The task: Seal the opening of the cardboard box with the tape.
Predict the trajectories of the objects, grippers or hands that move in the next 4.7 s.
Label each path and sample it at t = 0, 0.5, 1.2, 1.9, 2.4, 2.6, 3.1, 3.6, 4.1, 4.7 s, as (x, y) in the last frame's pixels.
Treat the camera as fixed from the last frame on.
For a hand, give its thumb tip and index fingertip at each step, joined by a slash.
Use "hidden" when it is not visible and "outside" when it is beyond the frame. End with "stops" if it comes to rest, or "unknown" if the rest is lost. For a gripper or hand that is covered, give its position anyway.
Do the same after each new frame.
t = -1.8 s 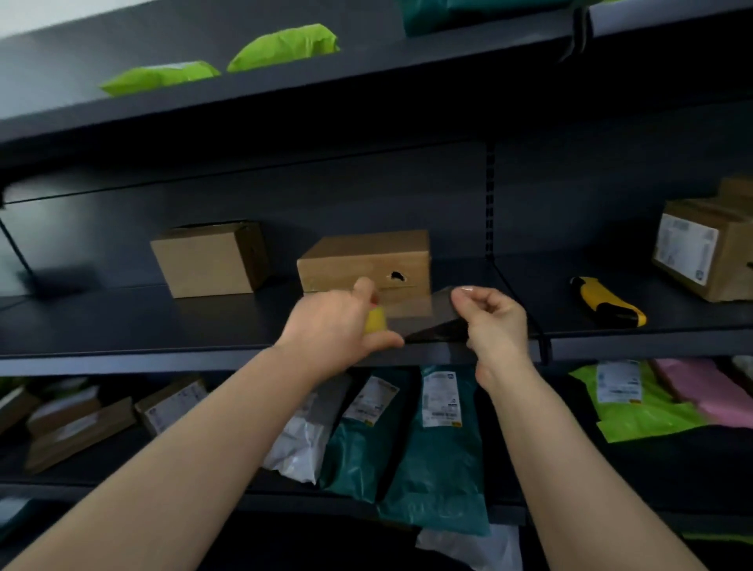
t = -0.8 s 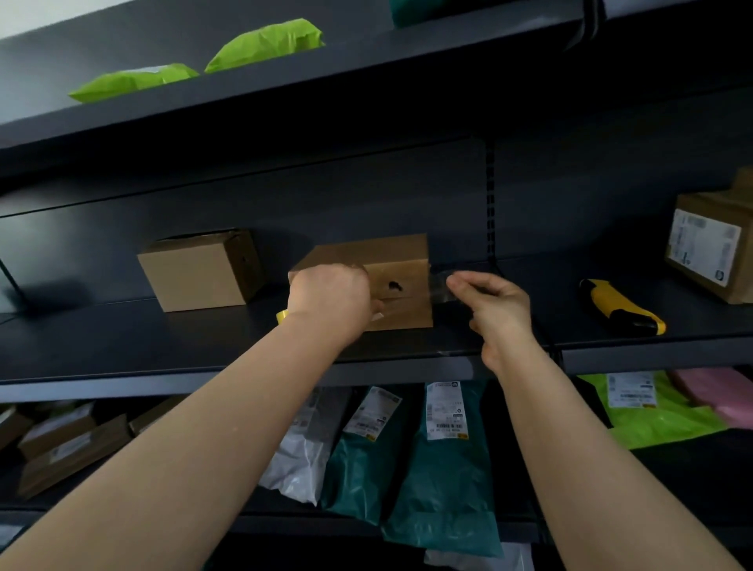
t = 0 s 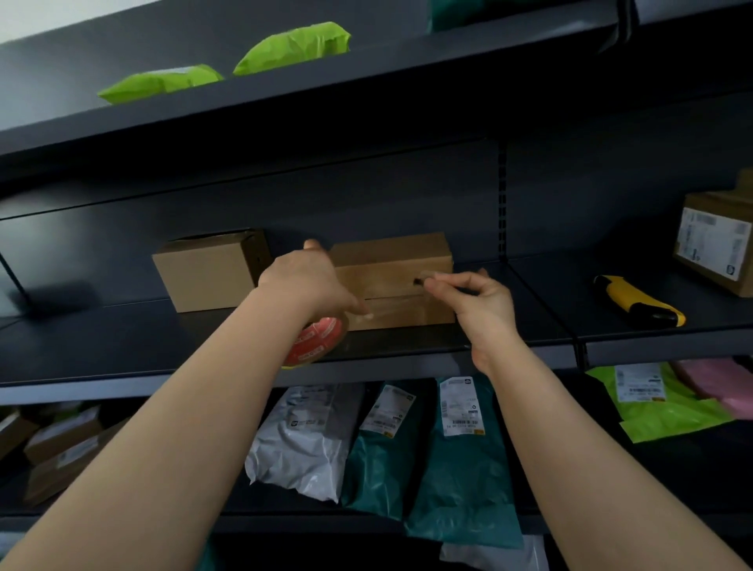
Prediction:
brown cardboard box with a small hole: (388, 280) (386, 284) (374, 303) (374, 303) (374, 303) (374, 303) (374, 303) (374, 303) (374, 303) (362, 301)
yellowish roll of clear tape: (311, 337) (301, 337) (247, 356) (254, 358) (259, 359) (264, 361) (265, 360) (268, 354) stops
left hand: (369, 307)/(312, 254) (354, 324)/(318, 267) (312, 353)/(267, 293) (313, 332)/(308, 301) (344, 322)/(313, 307) (346, 324)/(312, 306) (348, 322)/(313, 310) (348, 319)/(315, 305) stops
right hand: (421, 280)/(429, 275) (406, 286)/(417, 285) (393, 327)/(400, 326) (456, 331)/(460, 332) (451, 311)/(470, 303) (450, 310)/(469, 305) (447, 308)/(464, 302) (447, 305)/(461, 299) (442, 297)/(456, 285) (435, 331)/(438, 292)

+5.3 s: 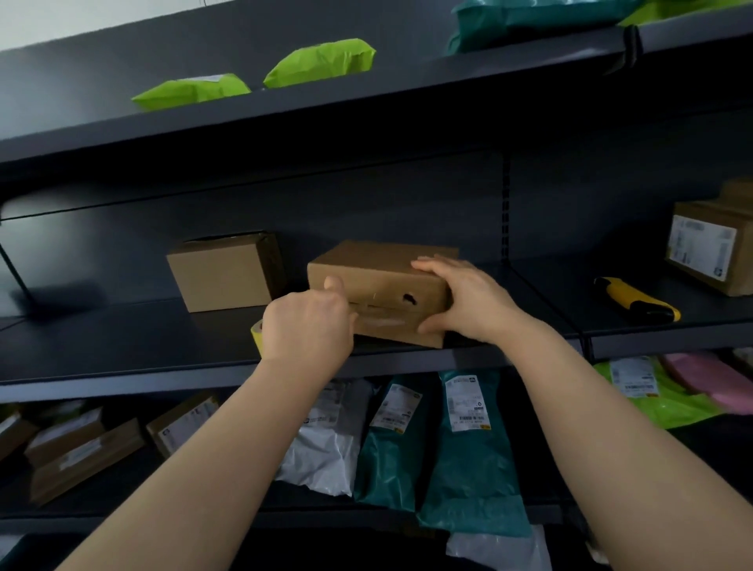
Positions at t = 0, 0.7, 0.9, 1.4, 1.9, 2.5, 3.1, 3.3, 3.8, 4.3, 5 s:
brown cardboard box with a small hole: (384, 291) (382, 297) (381, 297) (381, 298) (374, 290) (365, 297) (361, 298) (360, 298) (362, 298) (367, 297) (349, 294)
yellowish roll of clear tape: (282, 334) (287, 336) (288, 332) (290, 323) (318, 313) (270, 302) (268, 301) (263, 302) (268, 299) (290, 302) (294, 309)
left hand: (356, 300)/(331, 293) (350, 299)/(321, 281) (350, 296)/(323, 279) (353, 292)/(327, 279) (367, 314)/(332, 287) (299, 326)/(292, 292) (300, 318)/(295, 282) (289, 322)/(274, 303) (300, 303)/(291, 286) (315, 309)/(301, 299) (302, 337)/(307, 303)
right hand: (416, 330)/(410, 257) (395, 328)/(405, 270) (393, 320)/(404, 270) (394, 309)/(406, 273) (356, 346)/(376, 260) (356, 346)/(375, 265) (353, 338)/(376, 265) (351, 336)/(376, 265) (353, 319)/(375, 263) (369, 310)/(382, 262) (330, 276)/(332, 278)

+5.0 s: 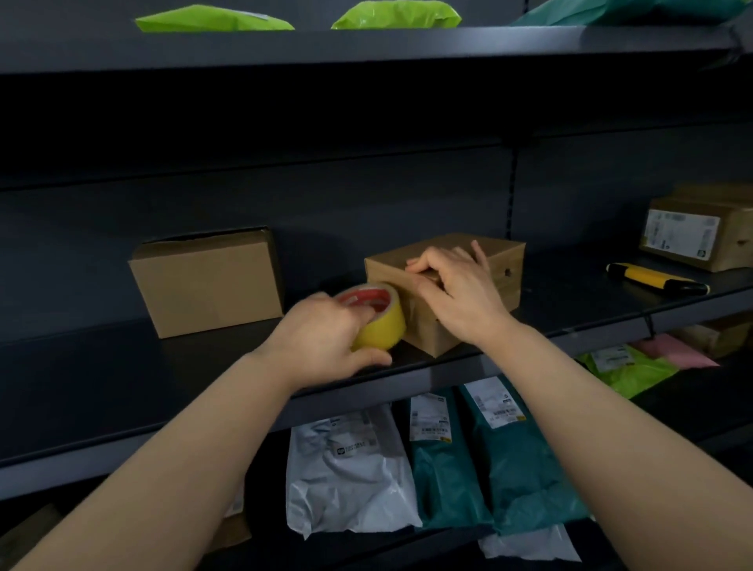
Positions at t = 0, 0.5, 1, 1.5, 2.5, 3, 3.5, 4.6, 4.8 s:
brown cardboard box with a small hole: (445, 291) (455, 290) (459, 288) (458, 288) (463, 285) (461, 287) (489, 286) stops
yellowish roll of clear tape: (369, 316) (324, 300) (338, 299) (346, 287) (392, 305) (401, 307) (404, 325) (366, 303) (366, 303)
left hand: (394, 347)/(376, 307) (359, 319)/(339, 275) (378, 315)/(348, 271) (386, 302)/(357, 264) (426, 325)/(398, 301) (431, 331)/(418, 290) (420, 356)/(415, 299) (396, 333)/(369, 314) (398, 326)/(372, 307)
right hand: (415, 272)/(412, 275) (473, 272)/(455, 257) (484, 262)/(449, 260) (475, 277)/(449, 266) (445, 262)/(456, 264) (472, 260)/(452, 257) (519, 258)/(487, 245) (467, 257)/(452, 243) (468, 258)/(452, 244)

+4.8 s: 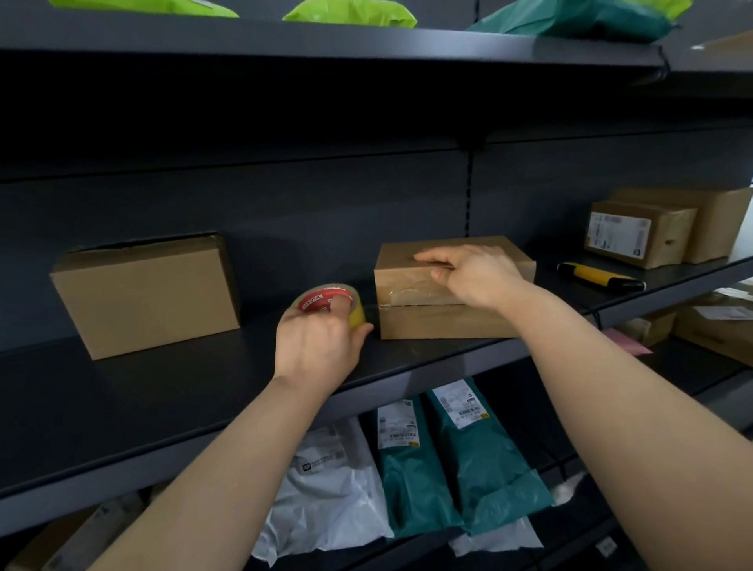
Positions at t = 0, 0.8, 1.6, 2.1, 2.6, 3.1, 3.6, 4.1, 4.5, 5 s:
brown cardboard box with a small hole: (451, 287) (447, 291) (449, 291) (441, 287) (447, 287) (457, 276) (415, 284) (420, 287) (405, 290) (405, 292)
yellowish roll of clear tape: (328, 312) (334, 315) (349, 313) (365, 304) (368, 303) (363, 308) (320, 301) (337, 320) (297, 302) (303, 299)
left hand: (363, 334)/(335, 315) (370, 328)/(344, 307) (381, 334)/(368, 255) (375, 321)/(389, 261) (375, 320)/(388, 260) (380, 336)/(354, 266) (360, 323)/(337, 296) (359, 345)/(346, 317) (338, 323)/(312, 298) (348, 319)/(322, 293)
right hand: (431, 263)/(415, 249) (414, 295)/(409, 253) (387, 279)/(405, 268) (456, 305)/(477, 247) (528, 294)/(524, 257) (380, 284)/(384, 239) (397, 267)/(384, 252) (425, 264)/(395, 242) (396, 263)/(389, 260) (398, 269)/(388, 265)

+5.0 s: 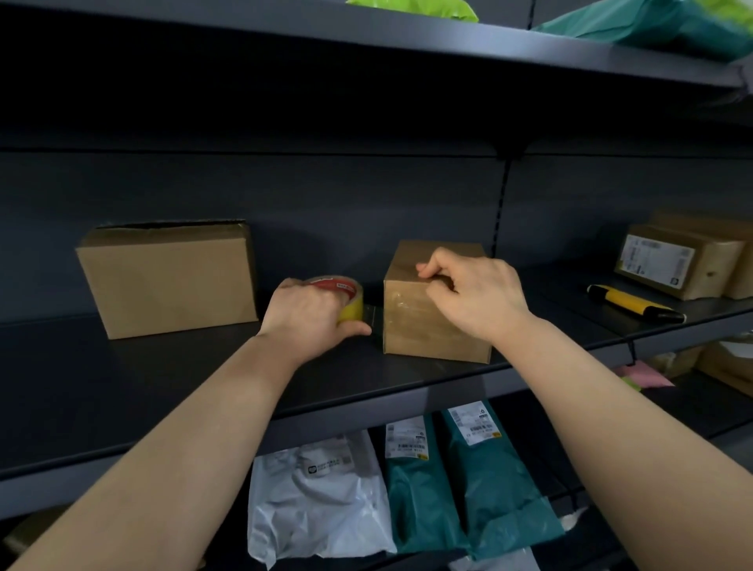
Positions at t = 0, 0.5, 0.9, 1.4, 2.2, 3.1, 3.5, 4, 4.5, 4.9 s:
brown cardboard box with a small hole: (435, 301) (471, 302) (433, 303) (433, 310) (444, 308) (450, 300) (444, 305) (441, 297) (455, 315) (467, 294)
yellowish roll of clear tape: (333, 300) (409, 331) (401, 343) (318, 297) (352, 306) (364, 313) (364, 313) (341, 317) (373, 309) (488, 287)
left hand: (372, 323)/(346, 294) (436, 333)/(398, 311) (421, 380)/(390, 349) (347, 322)/(336, 281) (359, 317)/(382, 256) (429, 353)/(384, 300) (459, 327)/(430, 260) (381, 305)/(372, 241) (407, 286)/(389, 276) (466, 316)/(433, 264)
right hand: (431, 277)/(420, 272) (386, 273)/(411, 259) (431, 281)/(407, 249) (485, 296)/(443, 276) (482, 299)/(469, 247) (522, 340)/(510, 274) (469, 338)/(503, 275) (481, 304)/(524, 236) (460, 211)/(457, 208) (449, 251)/(430, 246)

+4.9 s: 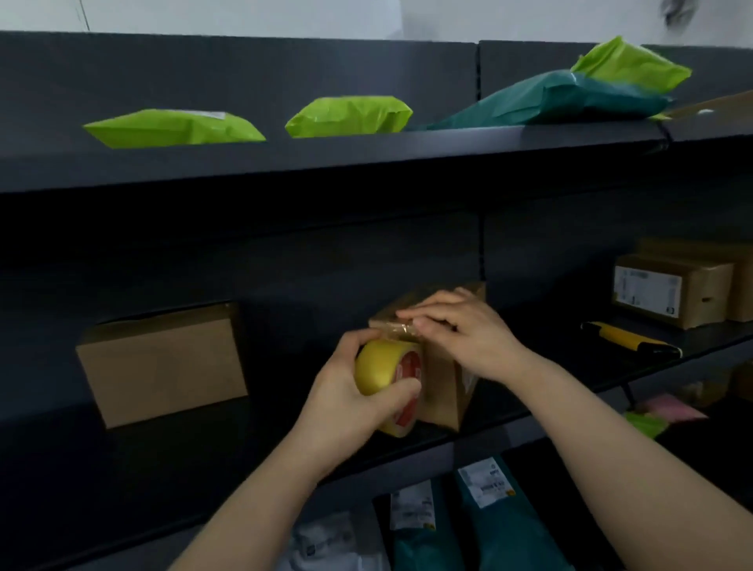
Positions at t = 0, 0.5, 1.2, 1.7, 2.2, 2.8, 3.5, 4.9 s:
brown cardboard box with a small hole: (435, 357) (463, 367) (464, 377) (463, 376) (477, 384) (477, 390) (475, 377) (484, 359)
yellowish roll of clear tape: (389, 385) (575, 471) (595, 536) (594, 564) outside outside (566, 564) outside
left hand: (424, 385)/(392, 333) (479, 370)/(450, 349) (518, 449)/(486, 423) (538, 492)/(476, 451) (527, 527)/(501, 495) (499, 486)/(474, 472) (465, 453)/(418, 425) (527, 477)/(532, 487)
right hand: (410, 317)/(396, 311) (458, 320)/(438, 324) (460, 321)/(439, 321) (455, 328)/(440, 318) (465, 337)/(450, 327) (467, 340)/(452, 332) (470, 383)/(452, 311) (483, 315)/(466, 313)

